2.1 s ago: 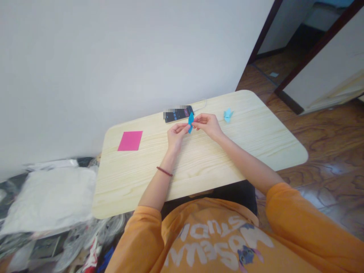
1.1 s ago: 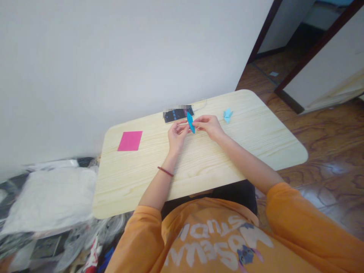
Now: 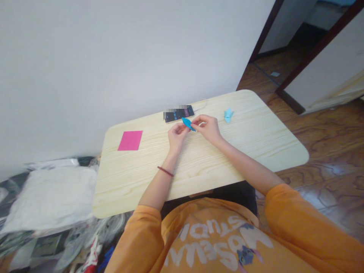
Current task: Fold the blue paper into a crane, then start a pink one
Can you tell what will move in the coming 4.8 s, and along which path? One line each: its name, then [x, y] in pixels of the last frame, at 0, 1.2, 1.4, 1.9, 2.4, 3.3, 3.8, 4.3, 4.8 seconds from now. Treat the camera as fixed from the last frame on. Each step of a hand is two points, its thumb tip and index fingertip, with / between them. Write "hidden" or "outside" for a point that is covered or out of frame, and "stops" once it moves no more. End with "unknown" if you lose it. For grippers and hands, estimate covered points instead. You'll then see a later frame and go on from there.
bright blue origami crane: [188, 124] [188, 123] [188, 123] [190, 123] [191, 123] [191, 122] [192, 122] [195, 123] [199, 121]
left hand: [192, 126]/[188, 126] [192, 127]/[187, 127] [191, 127]/[186, 126] [192, 127]/[188, 124] [191, 126]/[187, 125] [191, 126]/[188, 124] [195, 128]/[188, 123] [198, 129]/[193, 128] [200, 137]/[196, 124]
right hand: [190, 125]/[192, 125] [188, 126]/[191, 126] [189, 126]/[191, 125] [189, 125]/[192, 123] [189, 127]/[194, 123] [190, 124]/[193, 123] [190, 124]/[195, 122] [190, 124]/[194, 123] [195, 118]/[201, 120]

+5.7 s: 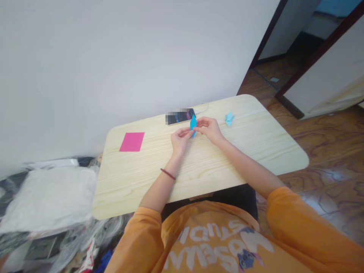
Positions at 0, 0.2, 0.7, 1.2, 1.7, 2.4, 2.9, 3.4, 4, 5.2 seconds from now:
left hand: [195, 131]/[191, 129] [195, 130]/[191, 129] [194, 129]/[191, 128] [195, 129]/[192, 129] [194, 130]/[191, 130] [190, 128]/[188, 129] [193, 129]/[190, 131] [193, 129]/[191, 130] [193, 129]/[191, 129] [187, 127]/[186, 126]
right hand: [192, 129]/[195, 124] [193, 129]/[194, 125] [195, 127]/[194, 129] [193, 128]/[192, 127] [193, 128]/[191, 130] [194, 128]/[188, 130] [194, 131]/[191, 126] [192, 130]/[194, 124] [195, 130]/[194, 128] [192, 130]/[184, 129]

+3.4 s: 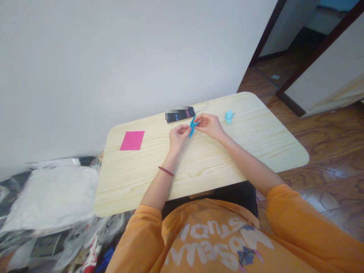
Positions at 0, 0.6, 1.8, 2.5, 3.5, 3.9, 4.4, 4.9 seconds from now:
right hand: [192, 129]/[194, 123] [195, 128]/[194, 126] [192, 129]/[184, 128] [190, 125]/[192, 122] [193, 126]/[195, 123] [191, 126]/[192, 123] [191, 124]/[191, 120] [192, 125]/[191, 124]

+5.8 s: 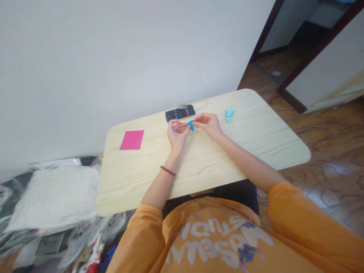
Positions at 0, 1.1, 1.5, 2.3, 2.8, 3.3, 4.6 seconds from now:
left hand: [193, 125]/[179, 124] [190, 124]/[186, 124] [191, 125]/[189, 123] [189, 124]/[188, 123] [192, 124]/[180, 124] [195, 127]/[185, 127] [191, 123]/[190, 123]

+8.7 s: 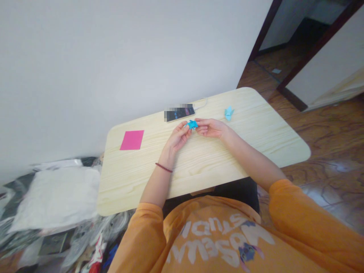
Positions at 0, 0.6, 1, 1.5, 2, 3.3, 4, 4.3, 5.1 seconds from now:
bright blue origami crane: [192, 125] [191, 123] [192, 126] [193, 125] [189, 121] [188, 122] [190, 132] [190, 134] [187, 133]
left hand: [189, 125]/[187, 122] [187, 124]/[183, 122] [189, 127]/[187, 123] [187, 127]/[186, 123] [179, 123]/[180, 119] [183, 122]/[177, 121] [189, 125]/[186, 122] [193, 132]/[190, 124] [193, 129]/[186, 128]
right hand: [194, 124]/[197, 120] [193, 123]/[198, 119] [193, 127]/[196, 122] [194, 126]/[197, 121] [196, 120]/[200, 119] [192, 123]/[190, 122] [192, 127]/[192, 127] stops

